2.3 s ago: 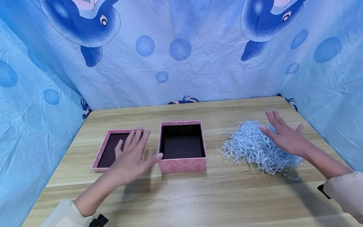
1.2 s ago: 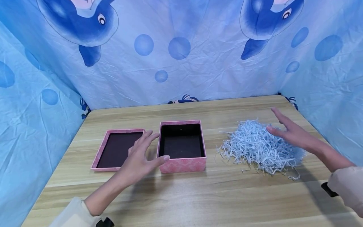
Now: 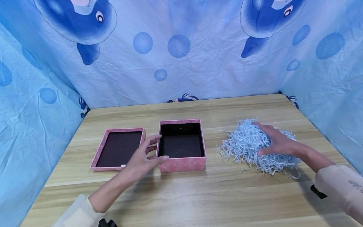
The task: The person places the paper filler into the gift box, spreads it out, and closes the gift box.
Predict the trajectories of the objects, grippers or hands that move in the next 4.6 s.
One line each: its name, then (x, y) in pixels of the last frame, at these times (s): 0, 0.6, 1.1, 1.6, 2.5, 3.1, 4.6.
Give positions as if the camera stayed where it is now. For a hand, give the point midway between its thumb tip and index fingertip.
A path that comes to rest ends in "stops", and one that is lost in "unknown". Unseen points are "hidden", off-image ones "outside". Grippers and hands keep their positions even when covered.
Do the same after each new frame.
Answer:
light blue shredded paper filler: (258, 146) (257, 148) (258, 148) (258, 148) (262, 135) (258, 127) (226, 120)
right hand: (254, 138) (253, 141) (256, 139) (259, 137) (268, 121) (264, 113) (231, 104)

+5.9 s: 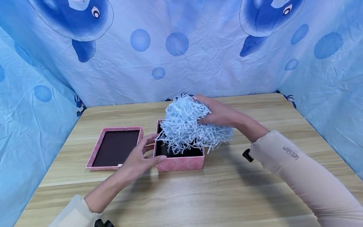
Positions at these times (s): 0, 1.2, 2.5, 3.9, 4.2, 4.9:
light blue shredded paper filler: (191, 124) (176, 132) (175, 134) hidden (176, 137) (174, 139)
right hand: (192, 108) (172, 118) (157, 126) unknown

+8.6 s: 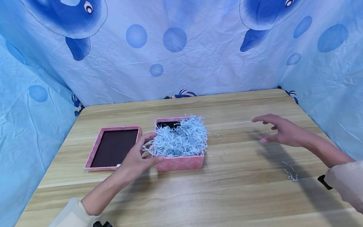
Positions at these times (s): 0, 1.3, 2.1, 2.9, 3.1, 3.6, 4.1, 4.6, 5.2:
small wisp of blue paper strands: (292, 175) (292, 175) (275, 161) (258, 155) (252, 153) (234, 150) (226, 148) (222, 141) (221, 139)
right hand: (255, 132) (277, 149) (260, 145) (251, 143) (245, 141) (227, 140) (219, 140) stops

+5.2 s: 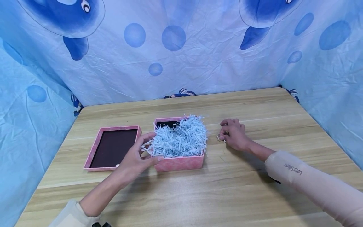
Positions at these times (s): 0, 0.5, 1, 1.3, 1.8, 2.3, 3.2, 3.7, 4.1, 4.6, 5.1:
light blue shredded paper filler: (180, 139) (180, 139) (180, 139) (180, 139) (180, 139) (180, 139) (180, 139) (180, 139) (180, 139) (180, 139) (172, 142)
small wisp of blue paper strands: (221, 139) (223, 128) (217, 120) (216, 119) (212, 113) (196, 108) hidden hidden hidden hidden hidden
right hand: (219, 139) (222, 129) (219, 121) (217, 117) (212, 112) (196, 109) (169, 131) (167, 136) (165, 136) (156, 126) (158, 138)

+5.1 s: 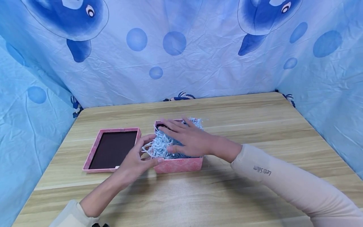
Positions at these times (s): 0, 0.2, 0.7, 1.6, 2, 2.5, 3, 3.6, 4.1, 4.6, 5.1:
right hand: (159, 139) (159, 143) (160, 147) (159, 149) (160, 140) (162, 131) (174, 123) (185, 123) (187, 129) (185, 135) (178, 142)

